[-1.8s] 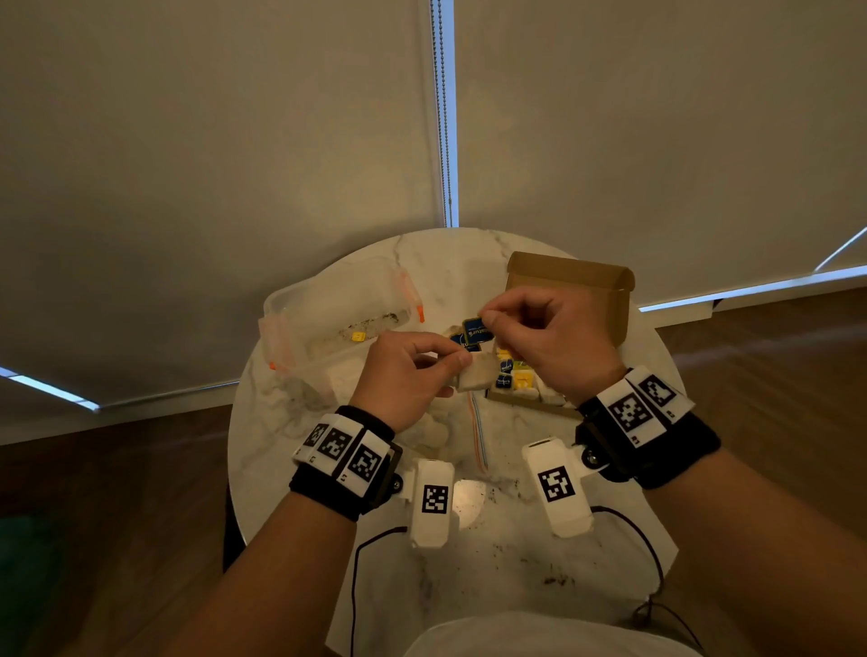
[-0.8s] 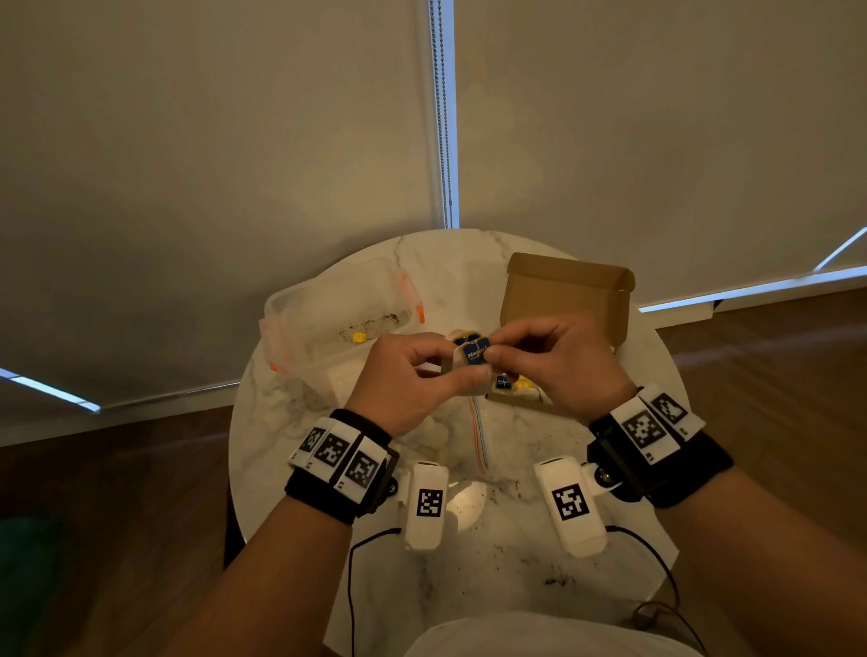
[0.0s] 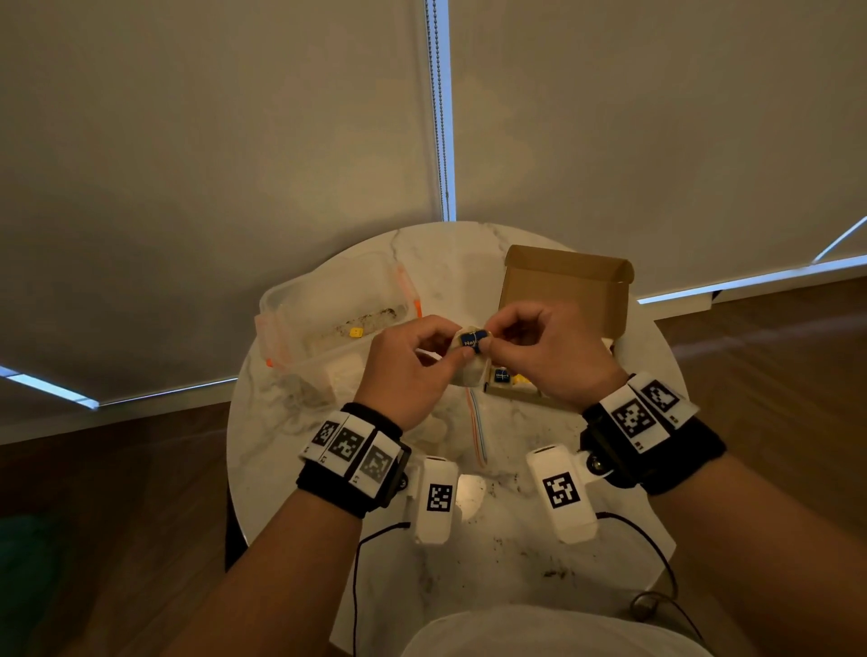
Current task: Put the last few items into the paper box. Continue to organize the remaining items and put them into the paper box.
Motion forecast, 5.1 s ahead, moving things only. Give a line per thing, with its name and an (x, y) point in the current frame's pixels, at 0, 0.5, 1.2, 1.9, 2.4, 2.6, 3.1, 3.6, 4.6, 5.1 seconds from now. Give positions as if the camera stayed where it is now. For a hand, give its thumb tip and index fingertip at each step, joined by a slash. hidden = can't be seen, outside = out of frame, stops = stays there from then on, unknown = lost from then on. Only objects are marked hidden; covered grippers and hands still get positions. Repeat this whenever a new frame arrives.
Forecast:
tea bag with blue tag: (469, 354) (482, 334) (543, 355) hidden hidden hidden hidden (546, 357) stops
clear zip bag: (446, 427) (446, 427) (446, 427) (446, 427) (446, 427) (446, 427) (446, 427) (403, 425) (438, 404) (444, 411)
left hand: (469, 348)/(472, 341) (500, 354)/(482, 322) (464, 382)/(467, 376) (461, 379)/(465, 374) (458, 378)/(462, 374) (455, 378)/(458, 374) (460, 382)/(467, 379) (359, 421)/(332, 415) (353, 430)/(359, 432) (368, 415)/(377, 411)
right hand: (482, 344)/(482, 338) (493, 328)/(495, 325) (551, 354)/(552, 347) (550, 376)/(547, 372) (534, 365)/(531, 372) (536, 363)/(534, 367) (544, 397)/(532, 388) (455, 414)/(462, 412) (510, 375)/(509, 380) (508, 378)/(508, 383)

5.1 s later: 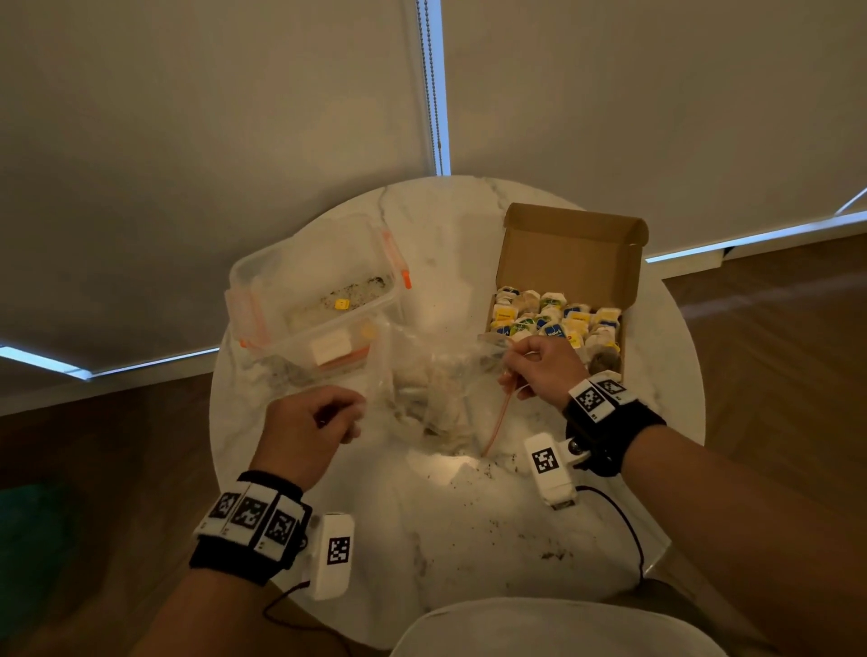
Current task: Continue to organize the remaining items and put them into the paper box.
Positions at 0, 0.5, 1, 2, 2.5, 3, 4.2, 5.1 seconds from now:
clear zip bag: (438, 389) (415, 400) (426, 412) (417, 413) (416, 434) (396, 448) stops
bunch of tea bags: hidden hidden (442, 407) (445, 393) (476, 377) (480, 349) (476, 256) (459, 236)
left hand: (351, 403)/(359, 400) (353, 430)/(356, 427) (430, 394)/(429, 385) (418, 401)/(416, 380) (428, 423)/(426, 389) (489, 422)/(484, 380) (477, 417)/(479, 410) (462, 410)/(472, 405)
right hand: (506, 356)/(506, 362) (479, 373)/(482, 376) (457, 407)/(445, 402) (447, 416)/(444, 389) (491, 398)/(476, 370) (477, 383)/(467, 347) (464, 294)/(462, 252) (450, 274)/(447, 232)

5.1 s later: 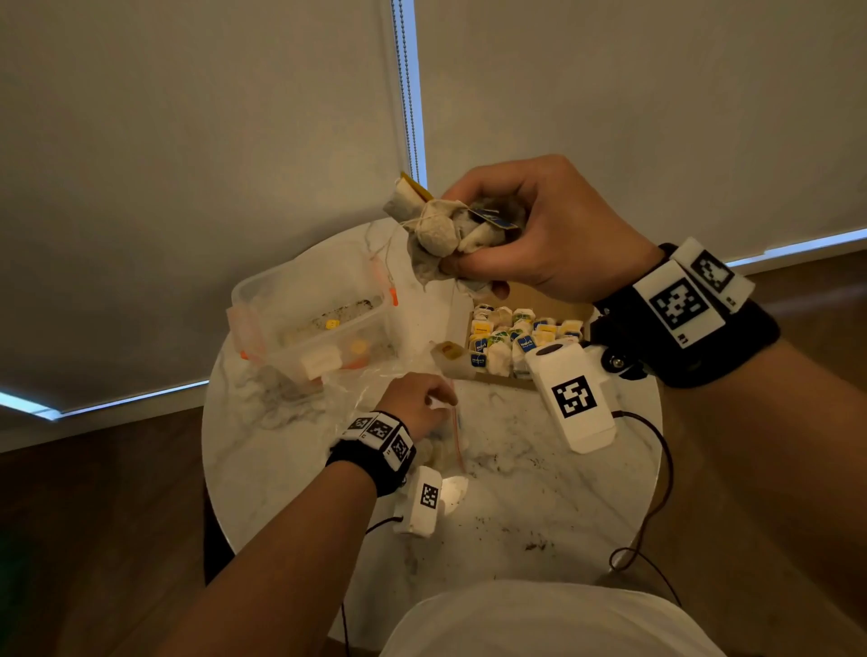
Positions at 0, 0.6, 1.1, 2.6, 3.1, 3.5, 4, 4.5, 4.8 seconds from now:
clear zip bag: (400, 406) (418, 378) stops
bunch of tea bags: (446, 230) (413, 247) (426, 369) (408, 369) (426, 356) (427, 355) (416, 347) (430, 368) (407, 340)
tea bag with blue tag: hidden hidden hidden (481, 295) (465, 318) (468, 317) (479, 312) (494, 280) (483, 290)
left hand: (447, 406)/(456, 402) (402, 326)/(450, 341) (416, 327)/(467, 344) (401, 328)/(417, 340) (443, 327)/(449, 318) (456, 338)/(450, 323) (453, 340)/(442, 328) (469, 383)/(462, 365) (438, 323)/(432, 322)
right hand: (440, 258)/(436, 229) (413, 274)/(408, 246) (437, 385)/(415, 359) (482, 273)/(473, 273) (461, 299)/(457, 302) (462, 298)/(457, 303) (476, 296)/(470, 302) (495, 262)/(490, 272) (482, 275)/(475, 279)

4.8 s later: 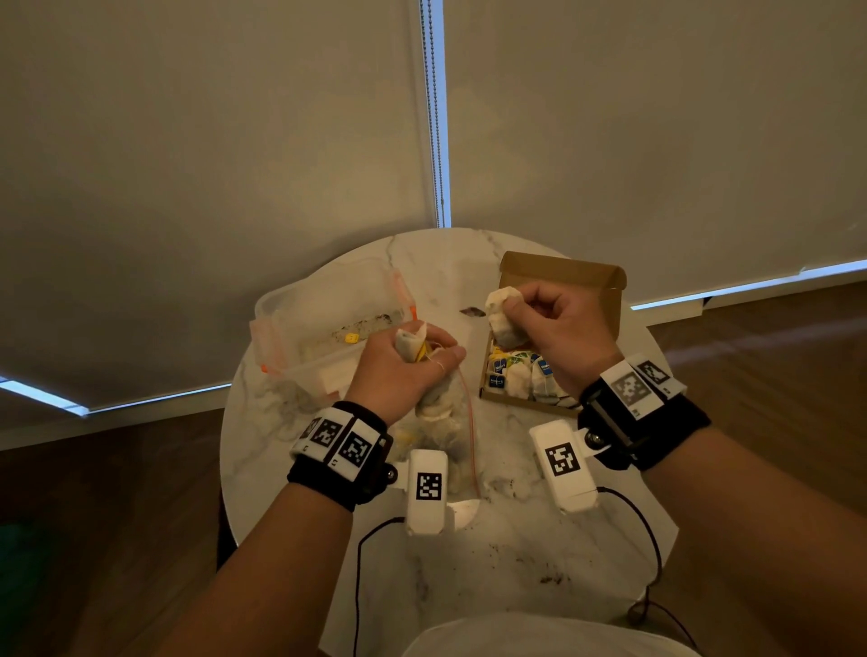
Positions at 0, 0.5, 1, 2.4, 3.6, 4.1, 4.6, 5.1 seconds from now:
bunch of tea bags: (427, 366) (433, 343) (423, 342) (436, 366) (423, 335) (422, 334) (405, 324) (407, 327)
tea bag with blue tag: (505, 317) (463, 317) (469, 327) (481, 340) (455, 308) (442, 301) (429, 297) (425, 299)
left hand: (459, 349)/(452, 348) (461, 313)/(463, 314) (448, 322)/(451, 323) (460, 347)/(464, 346) (442, 307)/(437, 307) (427, 299)/(426, 298) (421, 299)/(421, 307) (411, 293)/(412, 298)
right hand: (505, 302)/(497, 305) (472, 316)/(462, 314) (474, 323)/(475, 328) (485, 302)/(479, 292) (435, 368)/(451, 381) (445, 359)/(449, 356) (428, 362)/(435, 353) (476, 357)/(463, 339)

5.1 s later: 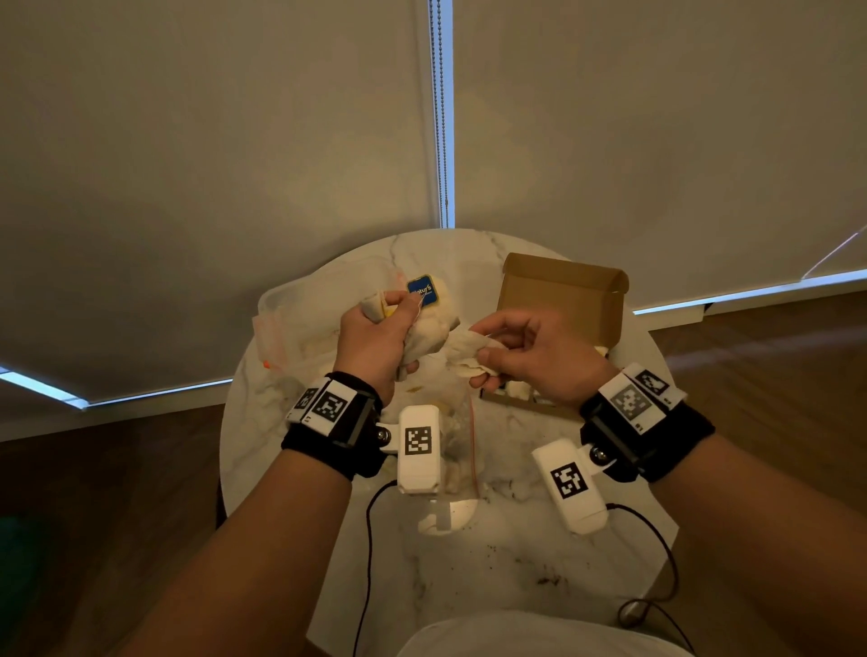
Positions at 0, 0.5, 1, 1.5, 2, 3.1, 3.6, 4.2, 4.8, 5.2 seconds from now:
bunch of tea bags: (410, 325) (412, 320) (432, 336) (456, 328) (447, 307) (426, 322) (432, 326) (442, 340) (447, 352) (448, 343)
tea bag with blue tag: (429, 298) (433, 291) (468, 313) (508, 306) (528, 369) (523, 377) stops
tea bag with yellow tag: hidden hidden hidden hidden hidden (470, 312) (517, 301) (486, 306) (487, 265) (488, 308)
left hand: (415, 291)/(416, 297) (415, 285)/(420, 288) (453, 306)/(445, 314) (479, 302)/(479, 309) (469, 280)/(468, 289) (444, 284)/(449, 300) (458, 301)/(465, 305) (468, 330)/(492, 320) (467, 321)/(480, 311) (480, 304)/(485, 310)
right hand: (479, 357)/(466, 339) (521, 351)/(516, 341) (492, 320)/(497, 309) (512, 298)/(512, 290) (539, 358)/(539, 350) (483, 315)/(488, 311) (520, 288)/(530, 279) (479, 284)/(472, 275) (500, 251)/(495, 242) (494, 288)/(482, 281)

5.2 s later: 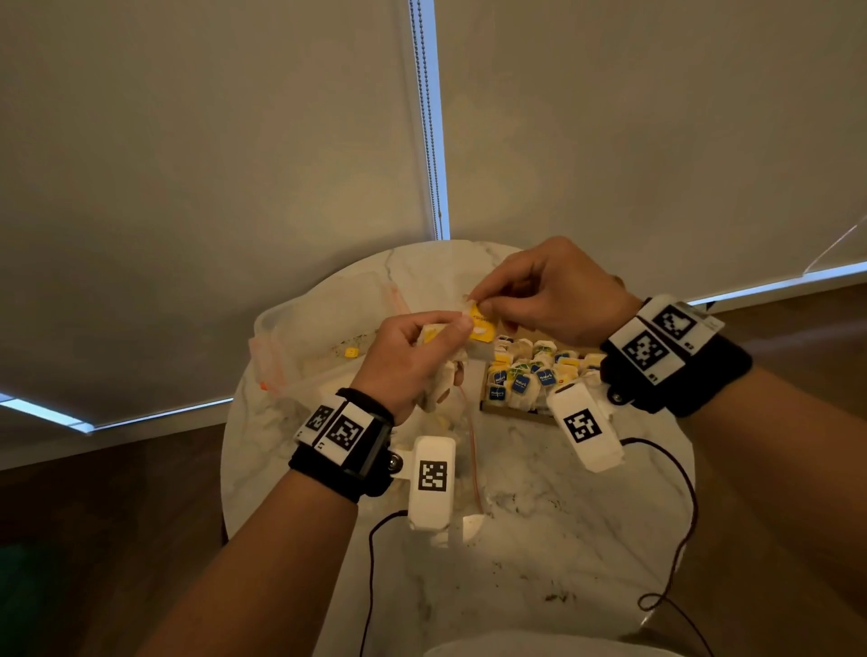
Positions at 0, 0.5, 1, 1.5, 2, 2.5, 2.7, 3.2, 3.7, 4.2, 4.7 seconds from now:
bunch of tea bags: (439, 362) (445, 346) (452, 322) (460, 322) (459, 315) (456, 336) (445, 332) (432, 326) (445, 331) (452, 337) (451, 351)
tea bag with yellow tag: (478, 325) (480, 308) (550, 324) (569, 372) hidden hidden hidden hidden hidden hidden hidden
white tea bag: hidden hidden hidden hidden hidden (463, 346) (471, 333) (541, 328) (516, 296) (519, 292) (522, 287)
white tea bag: hidden hidden hidden hidden hidden hidden hidden hidden (452, 313) (455, 316) (488, 296)
left hand: (470, 321)/(475, 327) (477, 316)/(484, 312) (477, 285)/(488, 282) (481, 290)/(492, 288) (464, 256)/(482, 283) (466, 297)/(473, 298) (446, 300)/(456, 299) (439, 303)/(451, 293) (442, 280)/(470, 299) (443, 274)/(478, 302) (463, 302)/(479, 316)
right hand: (483, 304)/(471, 298) (483, 301)/(476, 284) (552, 313)/(550, 304) (575, 379)/(570, 366) (483, 300)/(492, 314) (465, 319)/(475, 321) (476, 325)/(484, 314) (540, 314)/(537, 309) (514, 281)/(526, 272) (458, 311)/(454, 302) (499, 265)/(498, 260)

